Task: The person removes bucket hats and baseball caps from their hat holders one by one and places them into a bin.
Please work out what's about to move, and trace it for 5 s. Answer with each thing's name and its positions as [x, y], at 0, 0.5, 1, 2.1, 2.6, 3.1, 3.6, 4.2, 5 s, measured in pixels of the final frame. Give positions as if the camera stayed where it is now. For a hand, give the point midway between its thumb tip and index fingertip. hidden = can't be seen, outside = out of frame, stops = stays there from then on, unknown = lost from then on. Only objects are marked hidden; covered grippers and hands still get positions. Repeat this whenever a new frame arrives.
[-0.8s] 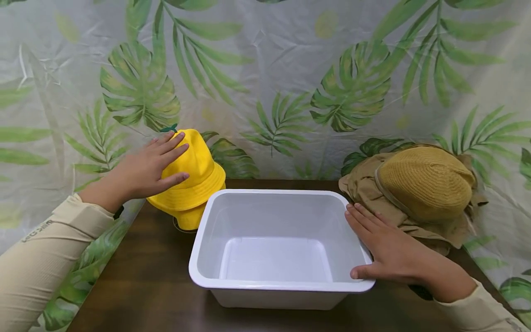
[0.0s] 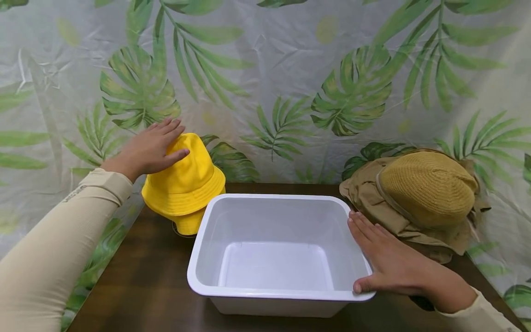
yellow bucket hat with green sprout: [185, 176] [185, 176] [185, 176] [187, 176] [189, 174] [189, 167] [194, 163] [208, 163] [230, 169]
left hand: [191, 140] [190, 140] [191, 141] [193, 141] [191, 138] [189, 126] [196, 120] [215, 116] [234, 119]

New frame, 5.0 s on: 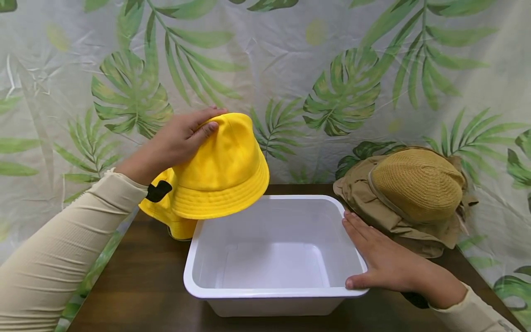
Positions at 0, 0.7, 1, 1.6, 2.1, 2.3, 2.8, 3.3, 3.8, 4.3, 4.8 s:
yellow bucket hat with green sprout: [222, 167] [240, 183] [250, 194] [265, 221] [270, 239] [268, 240] [266, 239] [266, 240] [264, 250] [263, 260] [266, 267]
left hand: [227, 120] [249, 133] [262, 145] [280, 169] [286, 186] [286, 190] [283, 188] [282, 193] [286, 211] [287, 230] [287, 250]

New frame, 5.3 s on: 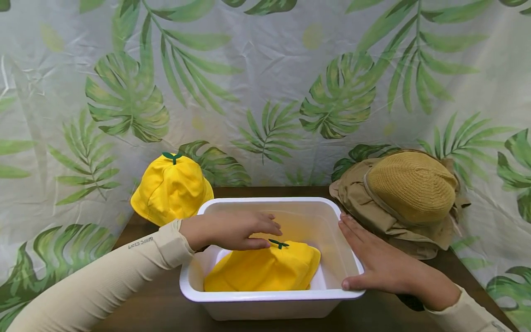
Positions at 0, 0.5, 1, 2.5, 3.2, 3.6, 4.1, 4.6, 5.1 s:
yellow bucket hat with green sprout: [172, 192] [172, 192] [172, 192] [172, 192] [179, 196] [178, 197] [179, 193] [182, 188] [184, 186]
left hand: [278, 239] [262, 213] [235, 189] [189, 165] [187, 163] [186, 160] [186, 156] [185, 153] [186, 148]

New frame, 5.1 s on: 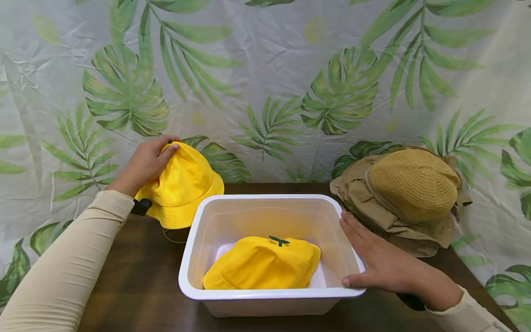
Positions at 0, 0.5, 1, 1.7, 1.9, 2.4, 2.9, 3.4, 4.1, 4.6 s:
yellow bucket hat with green sprout: [181, 185] [181, 174] [181, 165] [212, 166] [225, 174] [252, 203] [268, 236] [271, 252] [266, 264] [266, 260]
left hand: [185, 144] [177, 130] [173, 117] [208, 112] [223, 122] [262, 159] [286, 198] [293, 228] [289, 251] [287, 242]

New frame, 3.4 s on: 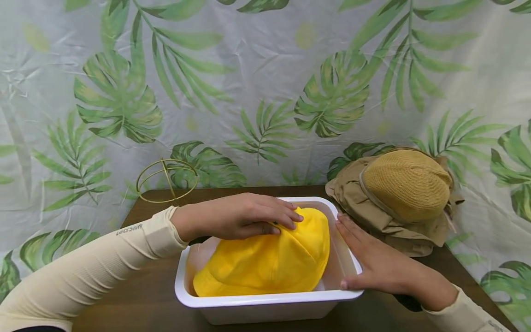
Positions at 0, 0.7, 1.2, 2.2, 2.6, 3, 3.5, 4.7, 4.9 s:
yellow bucket hat with green sprout: [266, 255] [262, 268] [261, 263] stops
left hand: [288, 231] [285, 254] [283, 245] [208, 249] [208, 257] stops
right hand: [339, 249] [340, 248] [340, 248] [339, 248] [340, 247] [346, 240] [380, 204] [412, 169] [412, 168]

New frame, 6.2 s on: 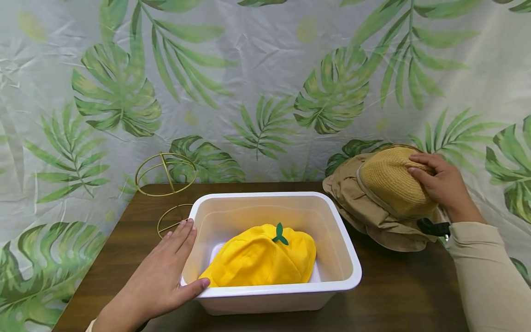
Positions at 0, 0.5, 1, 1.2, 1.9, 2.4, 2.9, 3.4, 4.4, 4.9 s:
straw hat with khaki fabric brim: [389, 187] [388, 186] [392, 180] [394, 177] [392, 163] [383, 151] [368, 142] [336, 140] [280, 183] [264, 203]
right hand: [410, 164] [414, 159] [425, 150] [428, 147] [434, 127] [433, 112] [416, 102] [385, 102] [314, 145] [287, 171]

